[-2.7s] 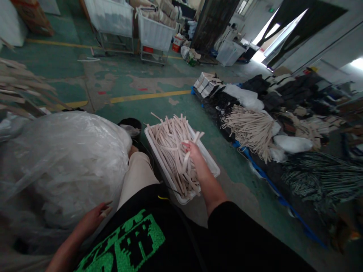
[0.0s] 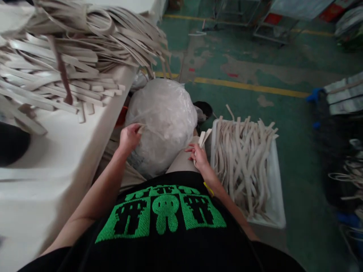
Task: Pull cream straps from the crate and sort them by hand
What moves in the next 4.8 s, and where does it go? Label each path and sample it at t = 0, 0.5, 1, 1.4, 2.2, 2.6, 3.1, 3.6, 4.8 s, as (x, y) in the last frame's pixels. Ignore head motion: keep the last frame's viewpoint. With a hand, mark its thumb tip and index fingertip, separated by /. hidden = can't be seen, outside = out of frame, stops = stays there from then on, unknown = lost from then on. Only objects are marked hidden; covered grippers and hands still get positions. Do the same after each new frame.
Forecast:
cream strap: (201, 141) (200, 141) (190, 140) (158, 128) (157, 104) (146, 140) (146, 136) (157, 146) (154, 149)
cream strap: (206, 138) (205, 138) (193, 136) (160, 121) (158, 92) (143, 132) (142, 130) (154, 137) (158, 137)
clear plastic sleeve: hidden hidden (150, 142) (157, 152) (153, 147) (149, 156) (151, 154) (134, 143) (138, 139)
left hand: (143, 130)/(143, 128) (156, 147)/(154, 148) (154, 144)/(154, 146) (162, 160)/(161, 157) (158, 167)/(158, 166) (153, 160)/(154, 163) (156, 160)/(157, 163) (140, 140)/(141, 144) (149, 141)/(151, 143)
right hand: (194, 142)/(189, 145) (194, 142)/(189, 146) (184, 143)/(180, 147) (148, 138)/(151, 143) (148, 115)/(149, 122) (143, 153)/(148, 154) (147, 149)/(150, 150) (154, 151)/(157, 164) (158, 153)/(161, 162)

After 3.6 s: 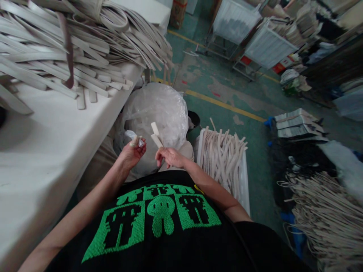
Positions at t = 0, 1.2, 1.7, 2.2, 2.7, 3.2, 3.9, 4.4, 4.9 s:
cream strap: (158, 142) (155, 144) (152, 142) (145, 134) (149, 137) (156, 147) (157, 145) (163, 139) (161, 133)
cream strap: (157, 133) (160, 134) (163, 138) (157, 134) (163, 136) (165, 145) (171, 148) (168, 134) (166, 131)
clear plastic sleeve: (133, 137) (140, 133) (128, 128) (136, 129) (141, 132) (142, 138) (143, 131) (158, 131) (157, 124)
left hand: (141, 134)/(140, 139) (151, 136)/(152, 138) (149, 135)/(151, 136) (155, 138)/(158, 139) (160, 141)/(162, 143) (147, 134)/(155, 134) (141, 122)/(146, 120) (161, 121)/(164, 124) (163, 125)/(162, 125)
right hand: (155, 146)/(155, 159) (158, 148)/(159, 157) (161, 147)/(164, 155) (162, 145)/(165, 154) (163, 149)/(166, 157) (166, 155)/(167, 162) (170, 160)/(170, 166) (166, 144)/(164, 151) (165, 141)/(164, 149)

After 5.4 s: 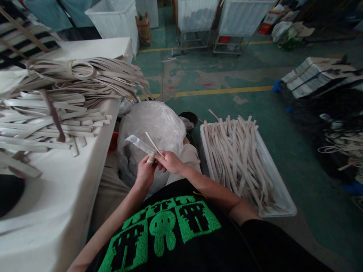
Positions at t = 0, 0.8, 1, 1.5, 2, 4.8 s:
cream strap: (147, 149) (148, 154) (151, 154) (148, 146) (155, 127) hidden
cream strap: (154, 144) (156, 153) (148, 147) (159, 152) (198, 154) (220, 140)
clear plastic sleeve: (139, 144) (144, 152) (149, 154) (149, 147) (157, 128) hidden
left hand: (154, 152)/(157, 156) (149, 152)/(152, 153) (143, 148)/(145, 149) (135, 134)/(136, 135) (120, 126)/(129, 127) (151, 156)/(153, 156)
right hand: (154, 157)/(156, 163) (153, 157)/(155, 164) (154, 158)/(156, 164) (165, 162)/(167, 167) (193, 161)/(190, 166) (212, 148)/(206, 155)

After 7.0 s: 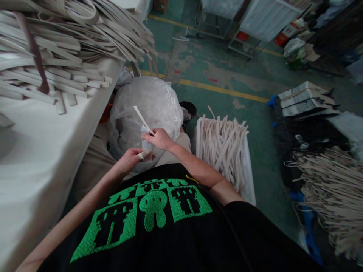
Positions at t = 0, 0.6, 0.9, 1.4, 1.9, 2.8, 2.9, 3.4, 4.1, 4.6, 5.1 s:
cream strap: (144, 121) (152, 149) (150, 149) (149, 150) (149, 150) (157, 135) (161, 137) (169, 132) (156, 133) (153, 132) (149, 129)
clear plastic sleeve: (146, 144) (137, 134) (134, 133) (135, 135) (137, 135) (143, 125) (136, 124) (108, 108) (127, 125) (143, 130) (134, 128)
left hand: (152, 152)/(152, 154) (136, 129)/(141, 132) (138, 130)/(139, 137) (134, 127)/(136, 137) (138, 128)/(141, 136) (154, 131)/(159, 132) (151, 128)/(156, 129) (160, 130)/(161, 136) (166, 137)/(166, 136) (168, 141)/(169, 139) (164, 138)/(163, 137)
right hand: (141, 135)/(145, 139) (150, 162)/(156, 174) (149, 162)/(154, 174) (148, 163)/(153, 174) (148, 162)/(152, 173) (165, 141)/(162, 125) (171, 143)/(167, 126) (194, 145)/(192, 122) (188, 145)/(184, 124) (180, 142)/(174, 125) (182, 141)/(177, 124)

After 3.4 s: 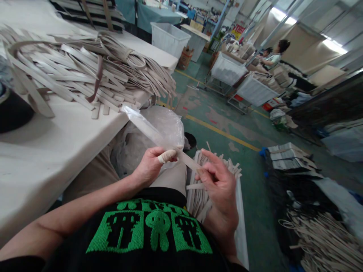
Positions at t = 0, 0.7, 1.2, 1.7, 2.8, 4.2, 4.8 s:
cream strap: (180, 154) (170, 152) (167, 151) (164, 148) (168, 156) (157, 178) (155, 191)
clear plastic sleeve: (145, 126) (151, 141) (161, 148) (154, 144) (162, 152) (155, 174) (155, 192)
left hand: (176, 150)/(174, 156) (179, 157)/(177, 157) (179, 161)/(178, 160) (176, 158)/(173, 157) (171, 157)/(169, 157) (140, 125)/(145, 127) (164, 165)/(162, 171)
right hand: (197, 169)/(199, 151) (193, 168)/(192, 151) (186, 164)/(185, 149) (188, 164)/(186, 150) (184, 180)/(185, 170) (182, 187)/(179, 188) (186, 142)/(179, 144)

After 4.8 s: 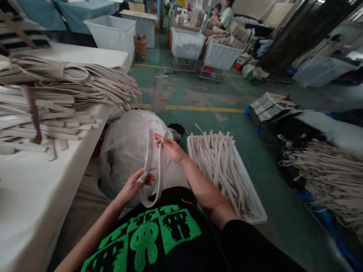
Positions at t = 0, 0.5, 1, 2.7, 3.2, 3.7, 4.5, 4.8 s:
cream strap: (149, 203) (156, 194) (170, 167) hidden hidden hidden hidden hidden
cream strap: hidden hidden hidden hidden hidden (207, 189) (186, 166) (172, 150)
clear plastic sleeve: (150, 204) (157, 195) (170, 170) hidden hidden hidden hidden hidden
clear plastic sleeve: hidden hidden hidden hidden hidden (133, 169) (128, 176) (135, 166)
left hand: (150, 173)/(153, 178) (156, 173)/(157, 179) (171, 175)/(170, 176) (136, 180)/(130, 174) (139, 177)/(135, 177) (135, 170)/(136, 172) (129, 183)/(134, 186) (131, 182)/(135, 185)
right hand: (162, 140)/(157, 144) (164, 134)/(160, 136) (176, 143)/(169, 149) unknown

